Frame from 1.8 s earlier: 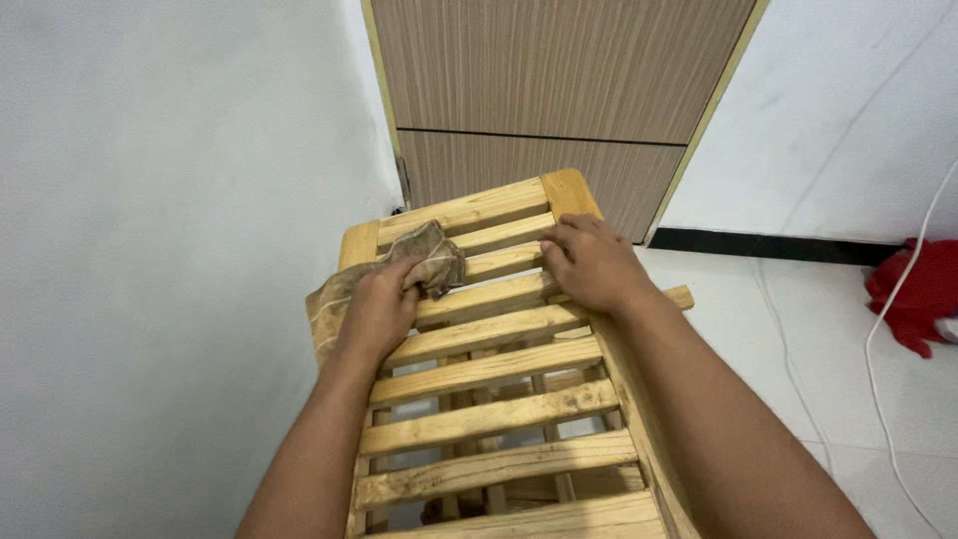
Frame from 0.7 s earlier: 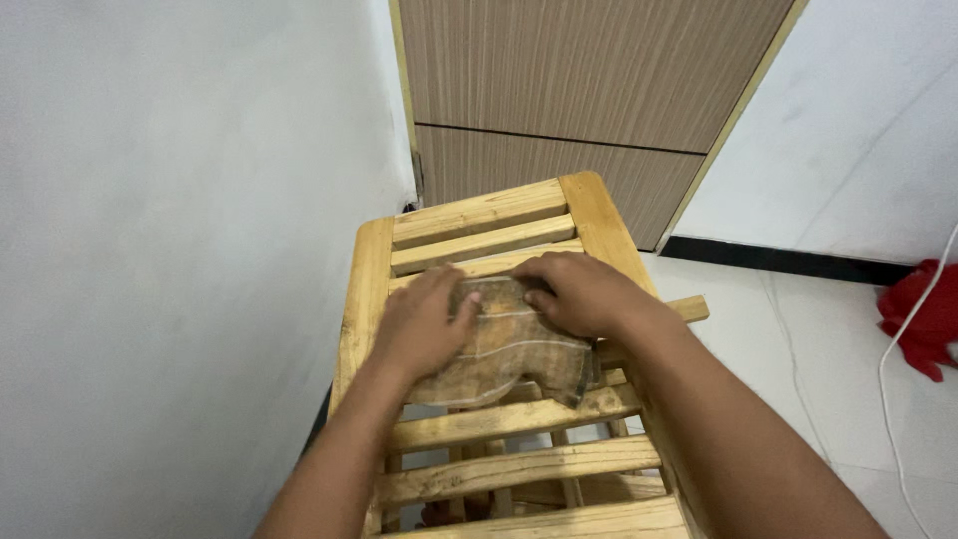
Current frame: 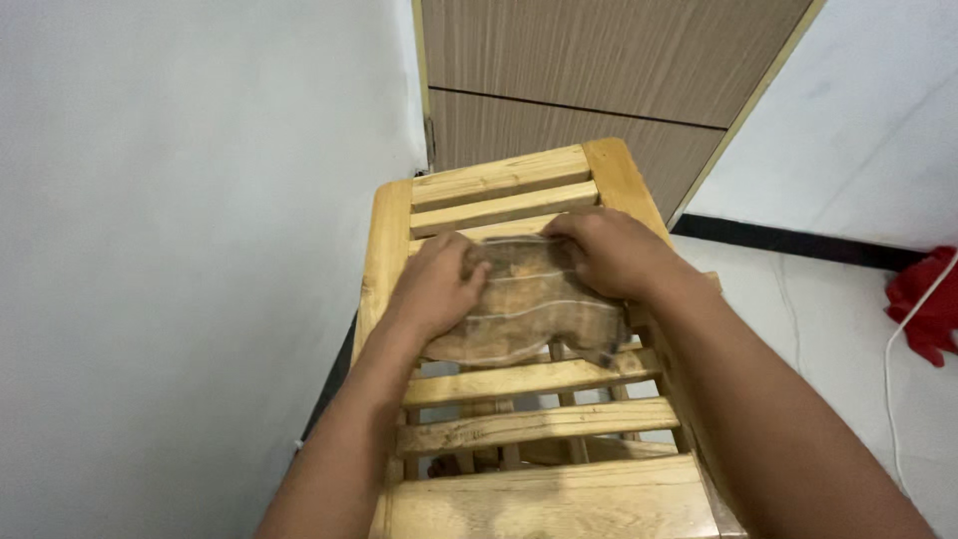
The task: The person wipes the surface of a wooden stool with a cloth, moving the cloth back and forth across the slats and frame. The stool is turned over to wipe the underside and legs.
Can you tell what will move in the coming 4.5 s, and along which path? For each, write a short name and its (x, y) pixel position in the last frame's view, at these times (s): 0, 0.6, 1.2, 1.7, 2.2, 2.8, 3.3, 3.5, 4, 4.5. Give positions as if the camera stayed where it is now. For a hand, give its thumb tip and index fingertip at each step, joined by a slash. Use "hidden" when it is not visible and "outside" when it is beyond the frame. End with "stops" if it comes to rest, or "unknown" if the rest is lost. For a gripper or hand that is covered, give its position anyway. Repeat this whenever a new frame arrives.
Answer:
brown striped cloth: (524, 296) (551, 299) (666, 339) (649, 365) (634, 302) (647, 325) (642, 310) (628, 254) (639, 266) (672, 349)
left hand: (485, 268)/(471, 255) (515, 266)/(503, 243) (622, 299)/(621, 258) (599, 291)/(587, 282) (585, 297)/(580, 297) (580, 308)/(581, 292) (590, 309)/(574, 298) (593, 311)/(581, 287) (585, 319)/(577, 301) (590, 313)/(579, 300)
right hand: (564, 254)/(548, 234) (581, 284)/(590, 241) (675, 291)/(677, 252) (660, 390)/(656, 316) (644, 314)/(658, 253) (647, 322)/(670, 277) (636, 313)/(656, 257) (627, 254)/(638, 209) (637, 275)/(638, 229) (695, 385)/(649, 306)

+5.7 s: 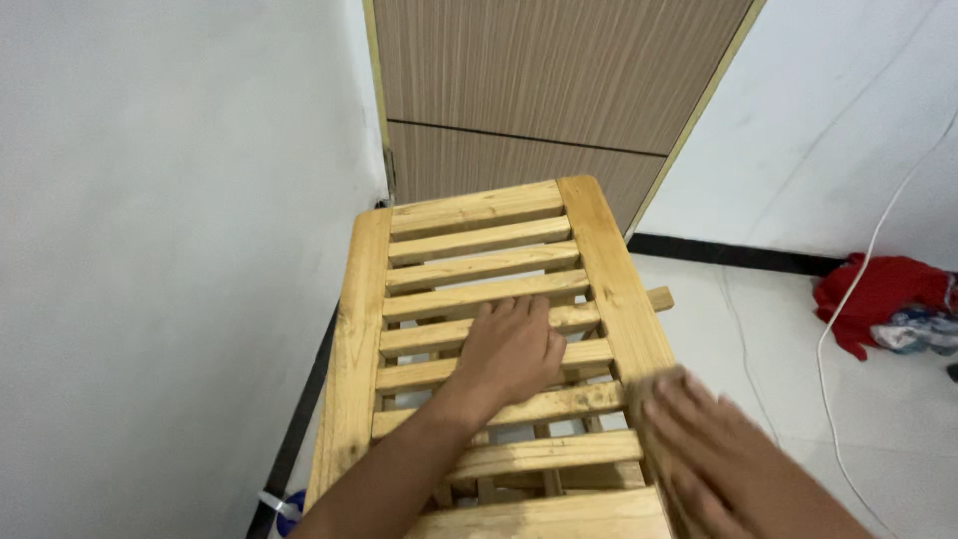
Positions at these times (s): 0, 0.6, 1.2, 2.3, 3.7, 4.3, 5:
brown striped cloth: (656, 427) (634, 364) (629, 328) (629, 348) (628, 342) (619, 305) (587, 232)
right hand: (669, 472)/(645, 400) (645, 397)/(625, 335) (632, 365)/(614, 307) (625, 413)/(608, 341) (620, 394)/(602, 329) (611, 348)/(592, 288) (561, 263)/(559, 221)

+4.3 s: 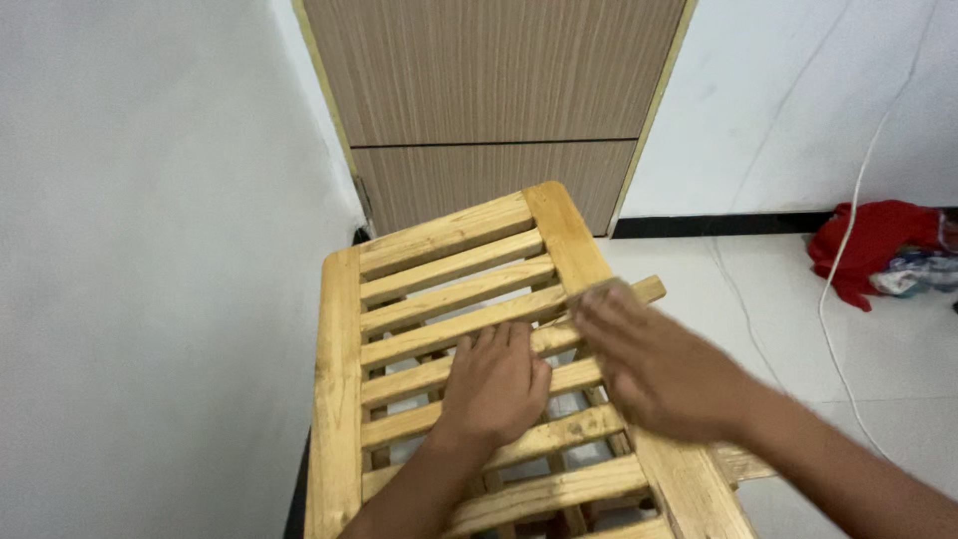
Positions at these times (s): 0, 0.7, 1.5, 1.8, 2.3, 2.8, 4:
brown striped cloth: (602, 314) (560, 239) (576, 236) (535, 206) (530, 206) (531, 212) (556, 254)
left hand: (539, 360)/(524, 334) (540, 363)/(526, 346) (544, 363)/(529, 346) (546, 363)/(532, 343) (547, 362)/(533, 345) (545, 365)/(529, 347) (468, 318)/(478, 335)
right hand: (599, 362)/(572, 300) (539, 275)/(531, 232) (515, 260)/(501, 221) (509, 225)/(519, 185) (508, 220)/(512, 187) (508, 227)/(496, 211) (503, 323)/(476, 293)

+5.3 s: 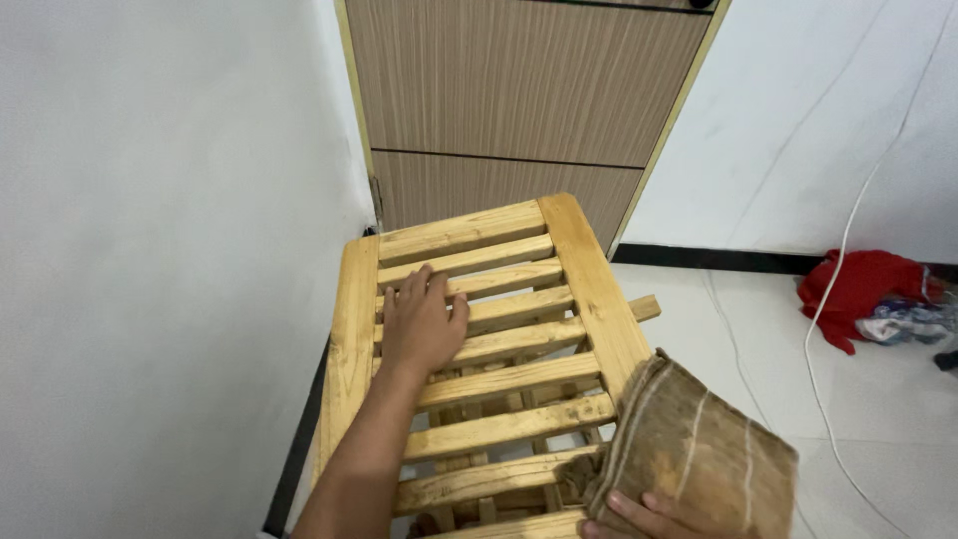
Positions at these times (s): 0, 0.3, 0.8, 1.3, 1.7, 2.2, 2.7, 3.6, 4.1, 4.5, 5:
brown striped cloth: (695, 457) (652, 452) (635, 432) (560, 444) (577, 406) (526, 308) (536, 299) (557, 229) (525, 235) (548, 229) (553, 237)
right hand: outside/(576, 494) outside/(536, 488) outside/(529, 470) outside/(470, 521) (552, 502)/(505, 440) (491, 340)/(478, 302) (497, 333)/(484, 297) (525, 239)/(516, 207) (490, 256)/(481, 222) (549, 245)/(548, 213) (559, 260)/(563, 226)

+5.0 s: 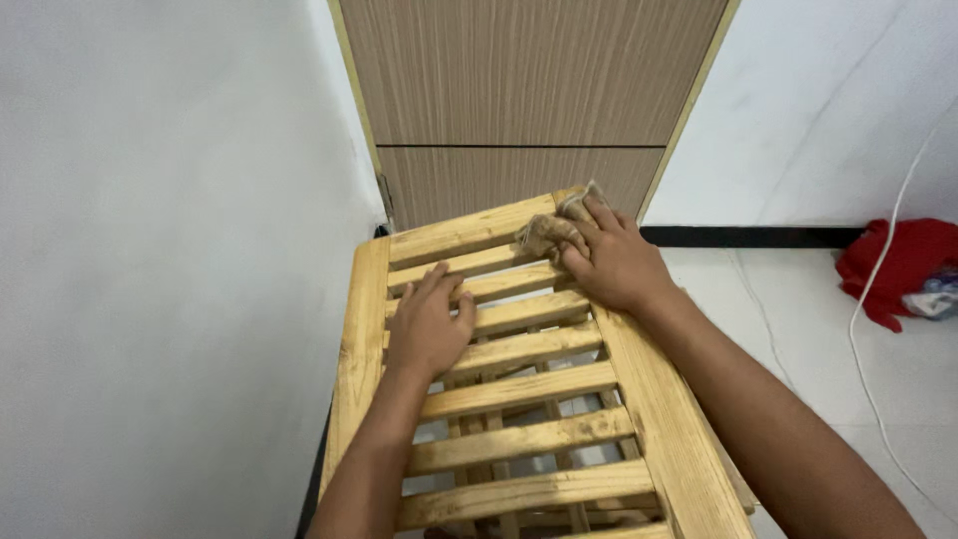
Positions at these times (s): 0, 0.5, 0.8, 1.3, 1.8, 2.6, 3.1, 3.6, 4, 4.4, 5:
brown striped cloth: (563, 228) (563, 239) (578, 257) (608, 256) (586, 233) (632, 218) (641, 234) (619, 224) (645, 226) (681, 252) (729, 386)
slatted wooden stool: (500, 374) (500, 374) (483, 395) (463, 363) (447, 353) (454, 329) (470, 324) (488, 325) (512, 312) (532, 312) (544, 340)
left hand: (466, 296)/(458, 276) (463, 297)/(457, 277) (464, 297)/(465, 281) (465, 275)/(447, 258) (559, 510)/(523, 402) (499, 506)/(525, 410) (451, 460)/(434, 361) (461, 451)/(462, 368) (475, 419)/(486, 340) (460, 391)/(484, 330) (479, 509)/(504, 457)
right hand: (570, 253)/(573, 214) (566, 264)/(573, 225) (567, 288)/(580, 248) (564, 284)/(580, 241) (552, 255)/(565, 211) (613, 220)/(629, 206) (620, 248)/(640, 234) (609, 234)/(636, 213) (637, 236)/(664, 220) (676, 266)/(701, 255) (710, 388)/(755, 342)

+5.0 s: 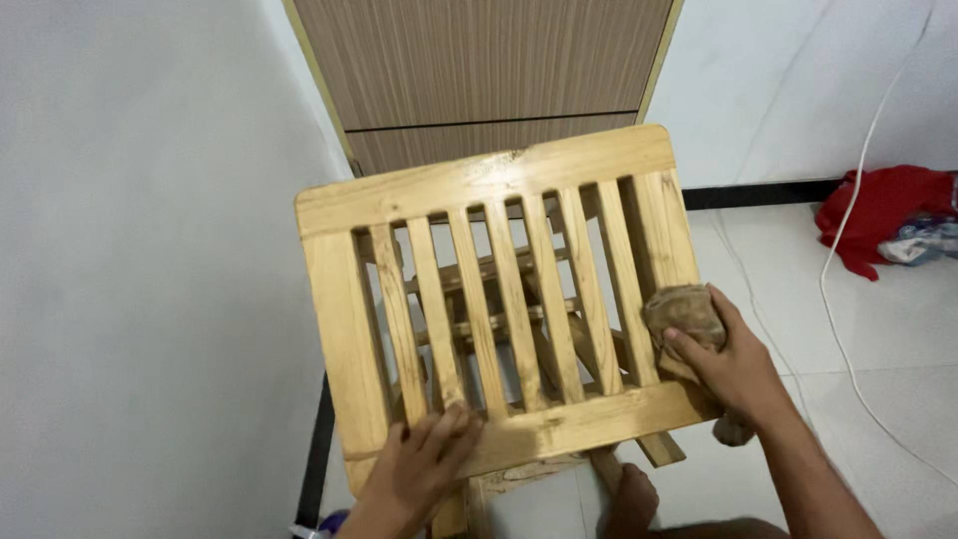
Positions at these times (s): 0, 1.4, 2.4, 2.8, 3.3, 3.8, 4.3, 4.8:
brown striped cloth: (689, 332) (485, 210) (554, 187) (559, 209) (402, 211) (603, 197) (400, 217) (478, 358)
slatted wooden stool: (506, 302) (499, 298) (497, 296) (493, 297) (499, 286) (482, 287) (510, 285) (504, 284)
left hand: (450, 473)/(472, 419) (376, 300)/(308, 274) (375, 293)/(308, 267) (367, 292)/(325, 266) (345, 314)/(305, 282) (385, 307)/(339, 276) (365, 325)/(319, 303) (364, 320)/(348, 279)
right hand: (669, 335)/(713, 288) (446, 240)/(435, 190) (513, 201)/(525, 146) (517, 233)/(519, 181) (352, 263)/(339, 202) (562, 209)/(596, 158) (354, 272)/(332, 208) (456, 419)/(434, 373)

